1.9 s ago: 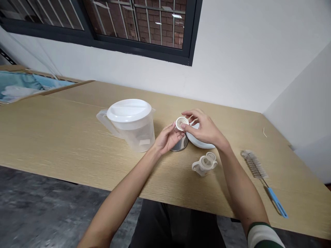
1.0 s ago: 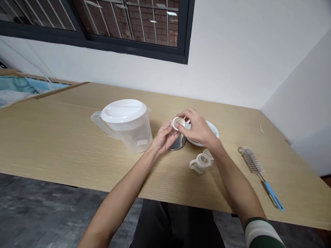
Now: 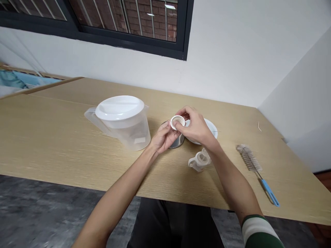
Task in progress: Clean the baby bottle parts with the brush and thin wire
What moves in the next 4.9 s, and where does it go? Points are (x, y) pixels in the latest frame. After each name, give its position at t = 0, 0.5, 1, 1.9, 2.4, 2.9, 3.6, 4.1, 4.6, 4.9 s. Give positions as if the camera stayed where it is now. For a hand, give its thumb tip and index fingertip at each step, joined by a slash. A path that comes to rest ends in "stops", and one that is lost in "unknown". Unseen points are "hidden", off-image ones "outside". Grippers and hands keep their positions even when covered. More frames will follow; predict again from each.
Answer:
right hand: (176, 122)/(177, 118) (177, 122)/(176, 117) (177, 122)/(177, 118) (182, 121)/(181, 120) (182, 120)/(180, 119) (182, 124)/(181, 124) (182, 124)/(181, 125) (183, 124)/(185, 127) (180, 126)/(181, 126) (178, 131)/(176, 125)

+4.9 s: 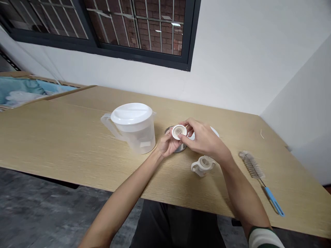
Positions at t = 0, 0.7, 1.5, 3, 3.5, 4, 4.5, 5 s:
white bottle collar with nipple: (179, 132) (182, 132) (190, 132) (208, 160) (207, 160) (205, 159) (204, 158) (205, 162)
left hand: (175, 128)/(180, 126) (178, 132)/(182, 126) (186, 137)/(181, 123) (211, 172)/(207, 149) (211, 171)/(205, 151) (213, 170)/(206, 157) (210, 171)/(207, 156) (210, 173)/(204, 150)
right hand: (182, 135)/(181, 129) (181, 133)/(183, 130) (189, 137)/(185, 130) (213, 166)/(200, 161) (198, 163)/(209, 165) unknown

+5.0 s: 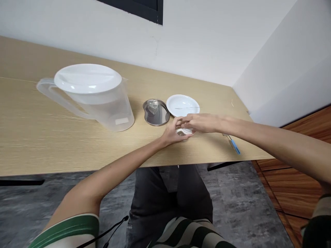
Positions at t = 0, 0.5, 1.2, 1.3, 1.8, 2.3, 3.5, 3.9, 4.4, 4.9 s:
white bottle collar with nipple: (187, 130) (187, 129) (187, 127) (186, 128) (189, 127) (189, 127) (183, 122) stops
clear dome bottle cap: (153, 107) (153, 107) (153, 107) (153, 107) (153, 107) (153, 107) (154, 104) (153, 97) (194, 103) (183, 120)
clear baby bottle with handles: (184, 134) (183, 133) (184, 133) (184, 133) (187, 133) (186, 132) (182, 129) stops
left hand: (191, 137)/(185, 119) (191, 137)/(186, 120) (190, 137)/(185, 119) (190, 137)/(185, 120) (187, 137)/(184, 117) (187, 138)/(185, 119) (186, 137)/(183, 119) (186, 137)/(183, 119) (186, 134)/(181, 116) (184, 133)/(181, 116)

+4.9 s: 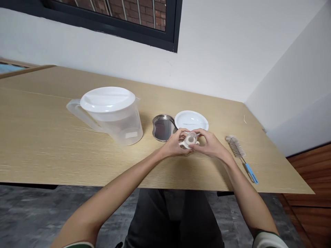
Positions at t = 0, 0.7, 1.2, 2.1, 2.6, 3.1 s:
left hand: (192, 152)/(190, 132) (190, 150)/(193, 130) (190, 150)/(192, 131) (190, 150)/(191, 128) (189, 153)/(188, 125) (186, 147)/(188, 131)
right hand: (191, 145)/(190, 134) (190, 146)/(190, 133) (190, 145)/(189, 133) (190, 146)/(189, 132) (220, 109)/(212, 114) (210, 124)/(211, 136)

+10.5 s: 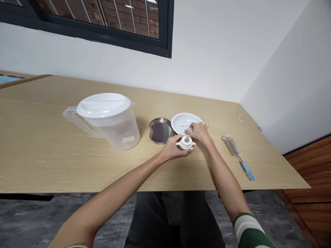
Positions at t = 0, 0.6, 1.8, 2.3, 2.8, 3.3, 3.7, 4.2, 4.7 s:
white bottle collar with nipple: (186, 141) (187, 140) (186, 141) (189, 135) (191, 130) (190, 130) (190, 130) (188, 129) (188, 128)
left hand: (191, 151)/(188, 140) (189, 151)/(187, 142) (190, 152)/(187, 143) (190, 152)/(189, 139) (191, 148)/(187, 134) (188, 138)/(189, 139) (187, 137)/(189, 137) stops
right hand: (186, 131)/(190, 129) (182, 147)/(187, 139) (191, 147)/(186, 125) (193, 145)/(186, 127) (192, 136)/(188, 123) (190, 128)/(189, 135) (193, 122)/(190, 131) (191, 121)/(187, 127) (193, 120)/(190, 123)

